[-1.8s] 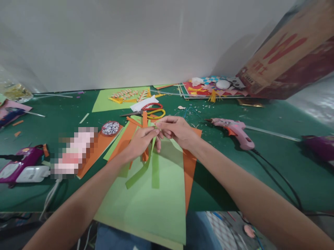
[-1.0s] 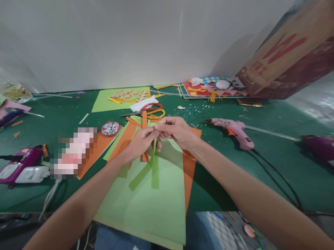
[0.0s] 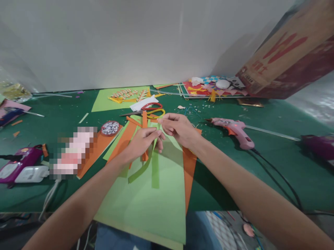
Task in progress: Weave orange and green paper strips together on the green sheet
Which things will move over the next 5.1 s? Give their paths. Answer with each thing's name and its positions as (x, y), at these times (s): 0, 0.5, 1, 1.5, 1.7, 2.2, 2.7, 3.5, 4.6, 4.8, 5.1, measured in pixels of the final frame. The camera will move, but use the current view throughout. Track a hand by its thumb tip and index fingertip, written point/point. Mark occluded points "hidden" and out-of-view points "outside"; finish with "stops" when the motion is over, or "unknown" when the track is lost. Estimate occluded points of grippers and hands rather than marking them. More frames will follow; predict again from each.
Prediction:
long folded light green paper strip: (151, 152) (152, 149) (152, 149) (152, 147) (151, 146) (152, 145) (152, 144) (153, 143) stops
left hand: (162, 131)/(163, 141) (163, 130)/(164, 139) (163, 128)/(162, 139) (162, 128)/(163, 138) (161, 128)/(162, 137) (159, 127)/(164, 134) (156, 127)/(160, 134) (159, 128)/(163, 132) (159, 129)/(164, 134) (160, 129)/(164, 134) (164, 130)/(165, 135)

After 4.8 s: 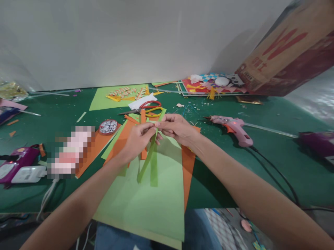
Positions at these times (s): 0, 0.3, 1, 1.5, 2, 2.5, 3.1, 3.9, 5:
long folded light green paper strip: (153, 144) (153, 144) (154, 139) (152, 137) (153, 136) (152, 133) (153, 131) (156, 126) (156, 125)
right hand: (153, 126)/(166, 128) (153, 125)/(165, 127) (155, 123)/(168, 126) (153, 122)/(161, 125) (154, 121)/(161, 124) (153, 121)/(162, 123) stops

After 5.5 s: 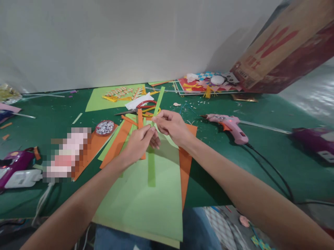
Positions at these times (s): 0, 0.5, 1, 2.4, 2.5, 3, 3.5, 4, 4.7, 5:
long folded light green paper strip: (153, 123) (153, 121) (152, 120) (154, 117) (156, 115) (156, 113) (156, 110) (157, 109) (163, 101) (162, 100)

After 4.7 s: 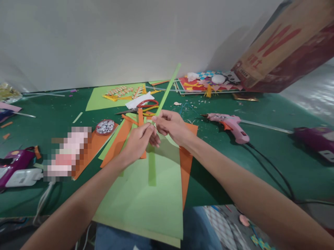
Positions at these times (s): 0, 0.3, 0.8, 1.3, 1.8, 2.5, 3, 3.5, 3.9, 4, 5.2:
long folded light green paper strip: (163, 100) (163, 99) (165, 97) (167, 96) (173, 93) (174, 93) (170, 92) (173, 93) (177, 92) (176, 93) (148, 104)
left hand: (154, 126)/(155, 137) (154, 126)/(155, 137) (154, 126)/(154, 136) (153, 126)/(155, 136) (154, 126)/(155, 137) (150, 123)/(154, 134) (155, 125)/(156, 134) (153, 126)/(155, 134) (153, 125)/(155, 132) (151, 123)/(154, 132) (151, 118)/(150, 122)
right hand: (150, 118)/(161, 124) (150, 117)/(161, 124) (150, 117)/(161, 124) (150, 117)/(162, 123) (154, 112)/(166, 121) (155, 109)/(168, 119) (151, 115)/(164, 122) (150, 117)/(162, 123) (156, 109)/(169, 119) (156, 108)/(169, 118) (144, 129)/(159, 133)

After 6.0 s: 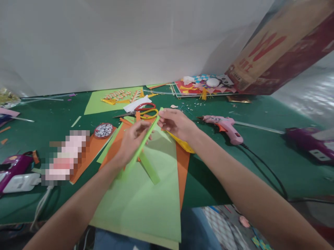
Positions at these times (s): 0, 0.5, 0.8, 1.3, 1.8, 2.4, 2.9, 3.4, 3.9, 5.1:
long folded light green paper strip: (142, 146) (147, 162) (153, 164) (153, 165) (151, 163) (147, 161) (151, 163) (149, 163) (152, 163) (156, 166)
left hand: (155, 128)/(154, 130) (156, 129)/(156, 139) (153, 126)/(155, 136) (153, 128)/(157, 135) (154, 128)/(157, 135) (156, 129)/(159, 136) (155, 128)/(158, 136) (154, 125)/(156, 137) (153, 127)/(152, 138) (152, 130)/(155, 134)
right hand: (156, 113)/(164, 120) (148, 123)/(155, 128) (148, 124)/(159, 128) (149, 123)/(159, 128) (147, 123)/(159, 128) (152, 122)/(153, 126) (148, 124)/(156, 129) (147, 126)/(152, 129) (146, 126)/(154, 130) (145, 125)/(157, 129)

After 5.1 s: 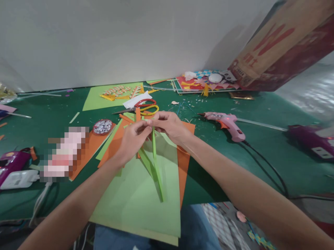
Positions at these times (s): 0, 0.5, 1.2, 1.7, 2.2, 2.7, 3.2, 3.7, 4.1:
long folded light green paper strip: (156, 163) (154, 163) (153, 164) (151, 162) (147, 163) (145, 164) (143, 163) stops
left hand: (152, 127)/(155, 130) (153, 126)/(155, 132) (152, 127)/(156, 131) (162, 130)/(158, 133) (157, 127)/(159, 134) (155, 126)/(157, 134) (154, 126)/(156, 136) stops
right hand: (144, 121)/(157, 125) (145, 123)/(159, 126) (145, 123)/(160, 126) (146, 120)/(160, 126) (144, 121)/(159, 128) (146, 113)/(156, 124) (147, 124)/(158, 125) (149, 127)/(158, 126) (150, 127)/(161, 126)

